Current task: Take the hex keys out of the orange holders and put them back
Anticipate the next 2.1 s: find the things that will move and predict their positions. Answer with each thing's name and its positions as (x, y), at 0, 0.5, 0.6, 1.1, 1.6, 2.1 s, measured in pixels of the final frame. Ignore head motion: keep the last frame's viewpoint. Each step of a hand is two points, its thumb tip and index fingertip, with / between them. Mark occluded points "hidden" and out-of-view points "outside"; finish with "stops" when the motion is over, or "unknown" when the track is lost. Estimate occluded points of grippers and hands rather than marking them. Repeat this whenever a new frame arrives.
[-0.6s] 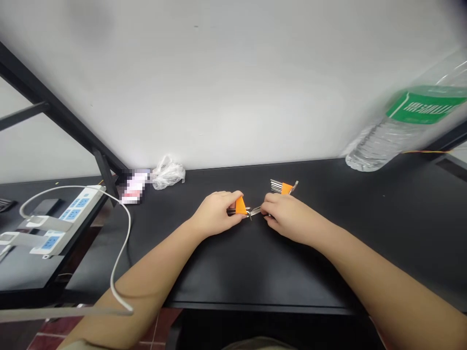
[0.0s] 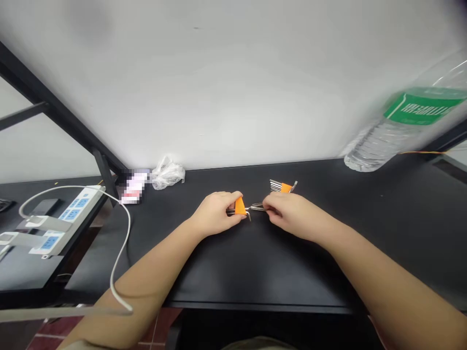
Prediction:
orange hex key holder: (239, 205) (243, 211) (246, 212) (248, 214) (245, 209) (239, 205)
left hand: (245, 217)/(242, 207) (249, 221)/(246, 210) (251, 223)/(248, 211) (255, 226)/(255, 212) (249, 219)/(249, 202) (243, 215)/(245, 202)
right hand: (273, 213)/(271, 217) (263, 215)/(254, 217) (259, 217)/(252, 218) (255, 218)/(257, 217) (253, 212)/(259, 220) (277, 215)/(276, 219)

